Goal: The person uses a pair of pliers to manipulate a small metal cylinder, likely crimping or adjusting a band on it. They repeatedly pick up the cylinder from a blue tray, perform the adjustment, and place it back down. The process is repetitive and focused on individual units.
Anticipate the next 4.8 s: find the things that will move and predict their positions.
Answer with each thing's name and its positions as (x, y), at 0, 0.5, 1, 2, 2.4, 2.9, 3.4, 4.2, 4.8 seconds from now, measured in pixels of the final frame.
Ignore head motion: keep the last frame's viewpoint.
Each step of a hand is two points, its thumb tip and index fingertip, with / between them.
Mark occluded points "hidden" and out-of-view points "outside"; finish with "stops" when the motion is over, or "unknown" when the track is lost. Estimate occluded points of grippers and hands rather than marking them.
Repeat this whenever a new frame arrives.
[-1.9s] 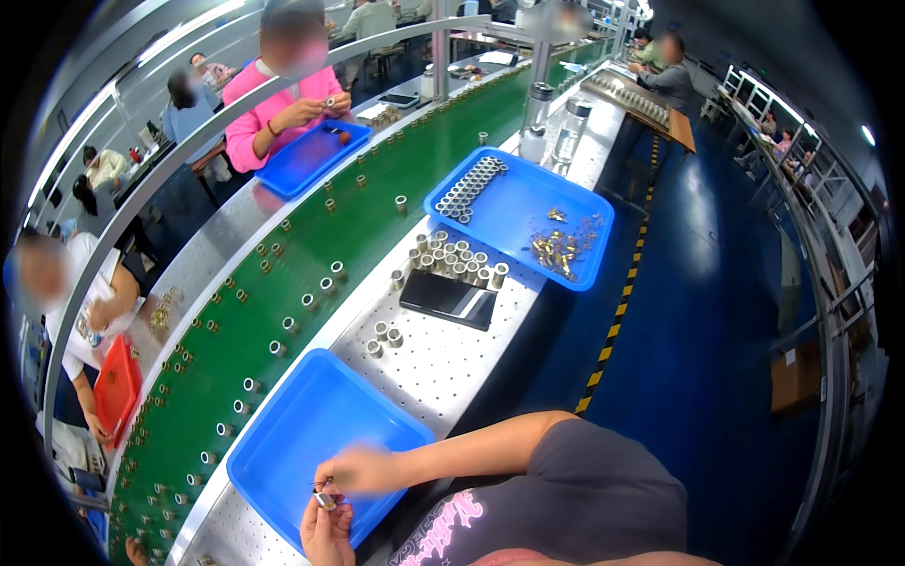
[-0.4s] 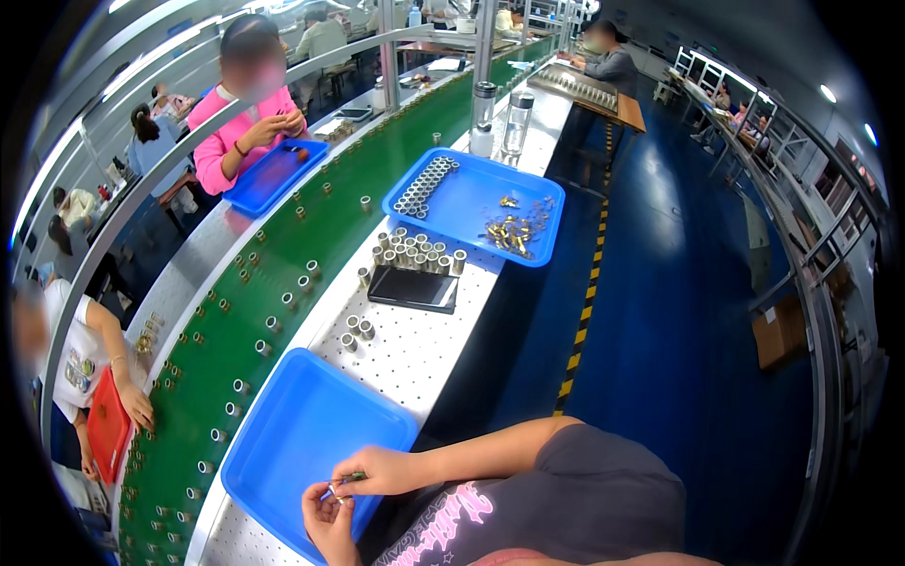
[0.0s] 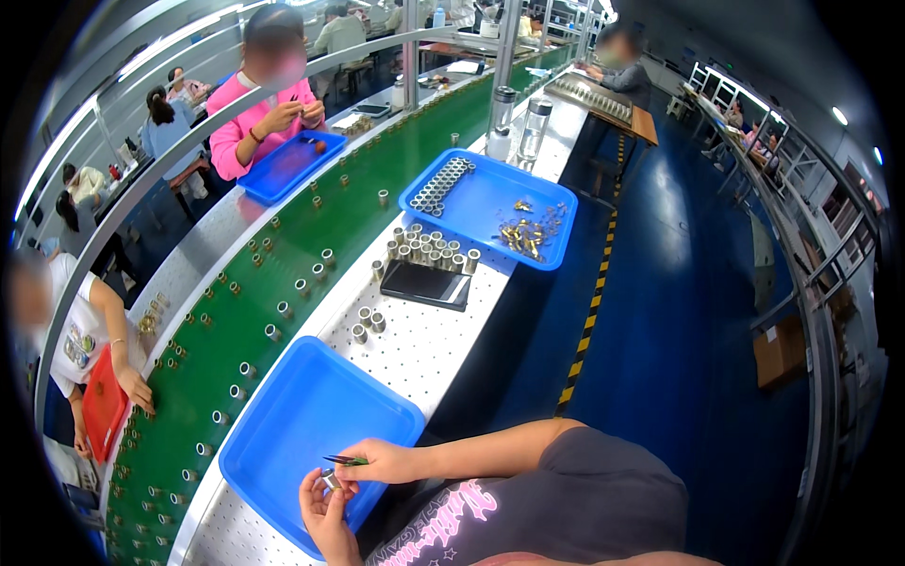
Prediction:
green-handled snips: (348, 460) (345, 466) (345, 470) (350, 466) (352, 459) (331, 464) (342, 460) (351, 449) (312, 433)
silver cylinder with yellow band: (330, 481) (326, 481) (323, 482) (315, 477) (315, 474) (319, 488) (308, 486) (304, 486) (316, 491)
left hand: (342, 490)/(319, 471) (336, 488)/(319, 469) (332, 490)/(313, 471) (321, 494)/(304, 473) (321, 485)/(304, 465) (331, 498)/(301, 476) (308, 496)/(301, 475) (303, 496)/(292, 475) (314, 502)/(303, 478)
right hand: (338, 474)/(347, 484) (335, 482)/(344, 490) (335, 483)/(347, 492) (335, 485)/(341, 495) (335, 479)/(333, 480) (324, 487)/(322, 480) (331, 482)/(321, 476) (337, 467)/(331, 464) (305, 457)/(310, 456)

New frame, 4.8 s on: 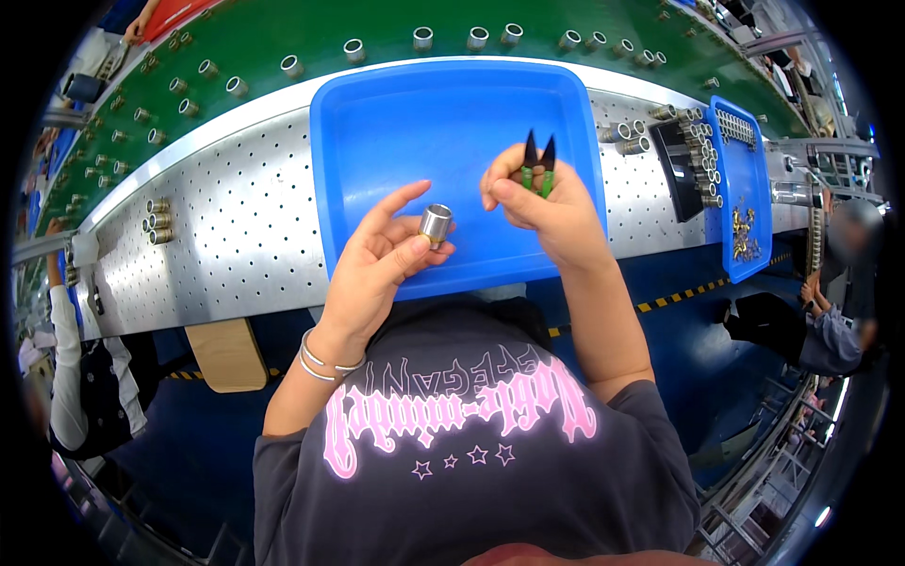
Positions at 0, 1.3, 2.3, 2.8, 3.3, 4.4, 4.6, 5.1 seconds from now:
green-handled snips: (537, 170) (562, 124) (462, 215) (460, 222) (465, 224) (470, 203) (468, 205) (466, 218)
silver cylinder with yellow band: (436, 224) (441, 221) (411, 201) (413, 206) (416, 206) (419, 206) stops
left hand: (428, 238)/(427, 192) (429, 246)/(429, 195) (399, 222)/(395, 182) (408, 229)/(399, 184) (407, 229)/(400, 184) (401, 216)/(407, 185) (400, 217)/(405, 183) (417, 231)/(417, 188)
right hand: (494, 183)/(493, 185) (527, 108)/(514, 120) (448, 223)/(447, 197) (447, 229)/(448, 215) (449, 230)/(447, 212) (446, 213)/(450, 200) (444, 213)/(448, 198) (450, 225)/(448, 204)

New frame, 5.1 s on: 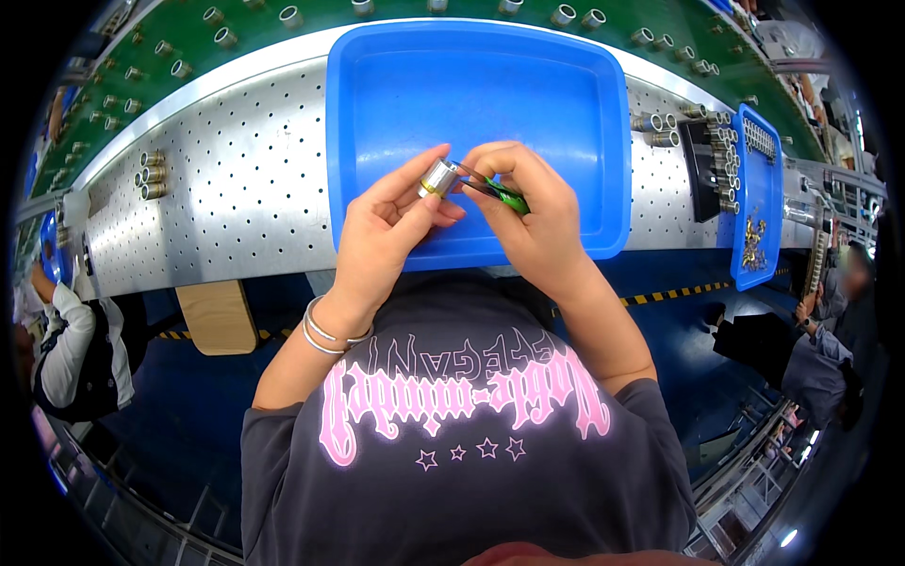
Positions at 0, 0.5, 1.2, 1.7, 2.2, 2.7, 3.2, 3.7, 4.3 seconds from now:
green-handled snips: (495, 190) (517, 169) (484, 190) (488, 190) (486, 190) (670, 181) hidden hidden (434, 140)
silver cylinder with yellow band: (438, 178) (428, 167) (427, 169) (430, 168) (411, 142) (387, 109) outside outside outside
silver cylinder with yellow band: (227, 3) (227, 3) (227, 3) (227, 3) (227, 3) (227, 3) (227, 3) outside hidden
left hand: (439, 198)/(441, 152) (433, 185)/(428, 140) stops
right hand: (476, 195)/(478, 172) (488, 186)/(498, 146) (467, 195)/(467, 177) (469, 194)/(470, 177) (469, 194)/(470, 180) (669, 199)/(633, 244) (827, 431)/(773, 494) unknown

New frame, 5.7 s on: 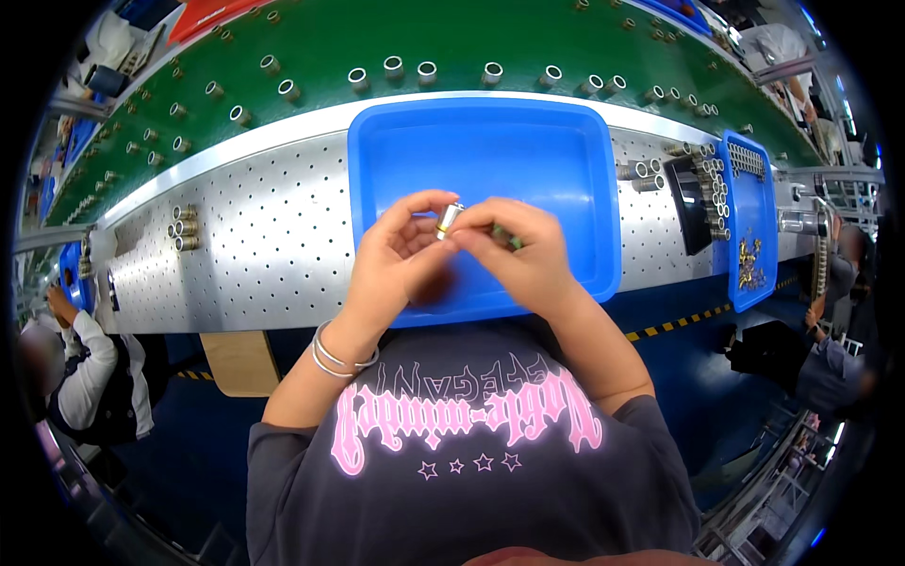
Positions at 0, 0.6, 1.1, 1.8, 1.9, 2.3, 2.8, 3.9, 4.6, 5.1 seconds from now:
green-handled snips: (503, 235) (532, 224) (530, 200) (516, 211) (515, 205) (489, 214) (460, 237) (553, 191) (533, 172) (472, 231)
silver cylinder with yellow band: (450, 219) (433, 209) (443, 225) (435, 237) (433, 236) (416, 222) (433, 244) (421, 225) (423, 227) (409, 221)
left hand: (454, 245)/(447, 194) (426, 218)/(433, 183) (437, 239)/(439, 198) (439, 248)/(439, 209) (439, 248)/(439, 208) (421, 233)/(420, 195) (443, 255)/(435, 202) (427, 238)/(426, 196) (428, 241)/(428, 202) (413, 233)/(407, 192)
right hand: (462, 239)/(461, 226) (484, 229)/(481, 226) (477, 212)/(477, 205) (463, 224)/(460, 226) (464, 217)/(461, 221) (457, 225)/(452, 204) (454, 229)/(448, 223) (505, 194)/(510, 202) (489, 172)/(481, 167) (453, 238)/(455, 219)

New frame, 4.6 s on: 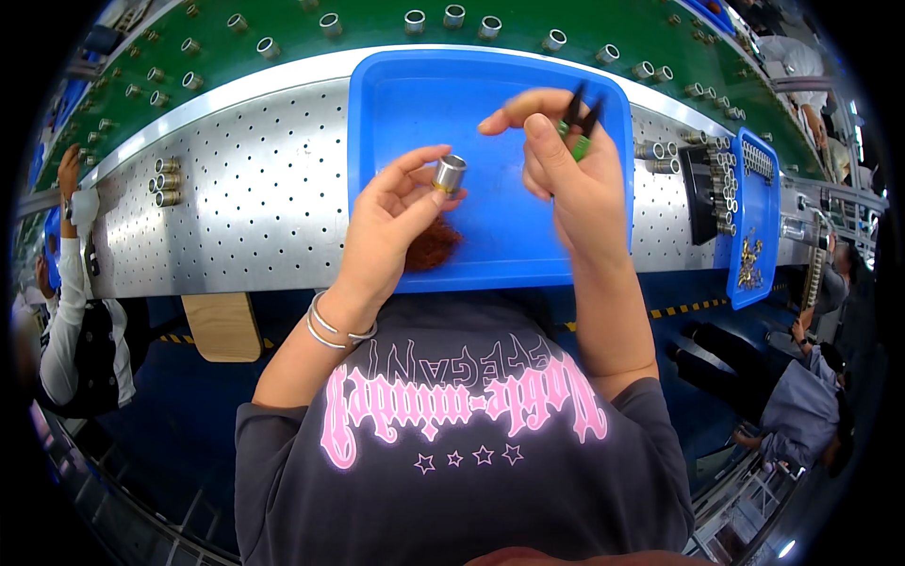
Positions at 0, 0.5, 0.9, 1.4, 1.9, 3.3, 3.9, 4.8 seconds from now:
green-handled snips: (575, 130) (493, 188) (491, 192) (501, 193) (498, 193) (511, 204) (501, 201) (515, 189)
silver cylinder with yellow band: (450, 174) (433, 164) (439, 172) (438, 176) (441, 176) (457, 191) (442, 175) (468, 196)
left hand: (445, 194)/(446, 153) (431, 183)/(425, 140) (438, 193)/(428, 146) (436, 196)/(430, 151) (432, 188)/(436, 153) (456, 208)/(461, 162) (447, 193)/(439, 146) (471, 220)/(462, 165)
right hand: (528, 123)/(517, 118) (473, 194)/(476, 173) (475, 197)/(475, 181) (475, 200)/(479, 180) (477, 203)/(481, 184) (497, 206)/(496, 185) (481, 207)/(487, 185) (482, 200)/(489, 178)

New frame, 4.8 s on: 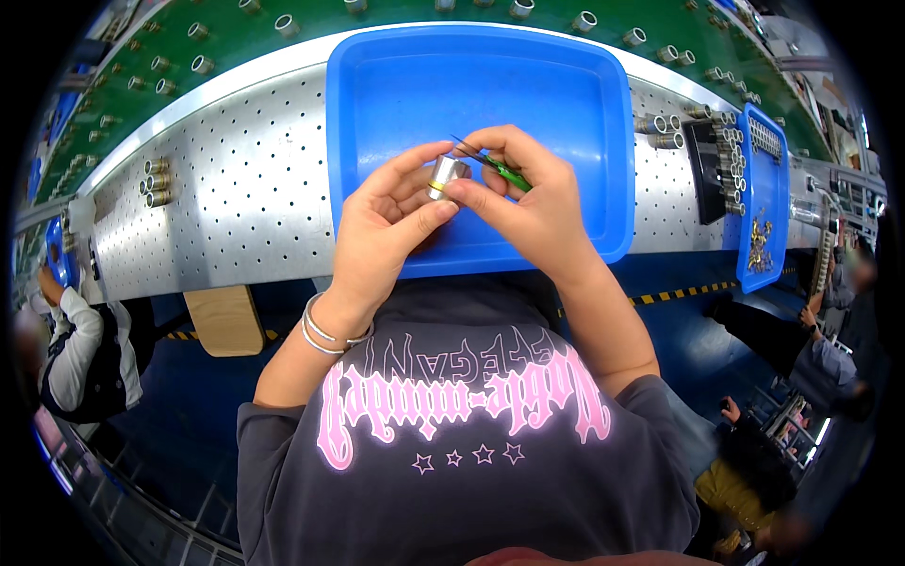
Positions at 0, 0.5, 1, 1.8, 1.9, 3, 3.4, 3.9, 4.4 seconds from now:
green-handled snips: (498, 167) (502, 164) (487, 173) (469, 194) (470, 195) (478, 192) (488, 179) outside (445, 41)
silver cylinder with yellow band: (447, 177) (446, 178) (427, 175) (405, 174) (407, 175) (420, 174) (421, 174) (437, 5) outside
silver cylinder with yellow band: (286, 24) (286, 24) (286, 24) (286, 24) (286, 24) (286, 24) (286, 24) (286, 24) outside
left hand: (450, 203)/(440, 144) (447, 208)/(448, 147) (441, 203)/(427, 148) (418, 196)/(399, 148) (420, 198)/(401, 150) (433, 197)/(412, 149) (434, 199)/(414, 151) (358, 43)/(345, 7) outside
right hand: (462, 180)/(470, 157) (470, 172)/(460, 167) (461, 180)/(454, 153) (442, 197)/(429, 173) (438, 199)/(429, 175) (458, 196)/(462, 180) (460, 187)/(463, 172) (446, 11)/(449, 6) (444, 47)/(444, 39)

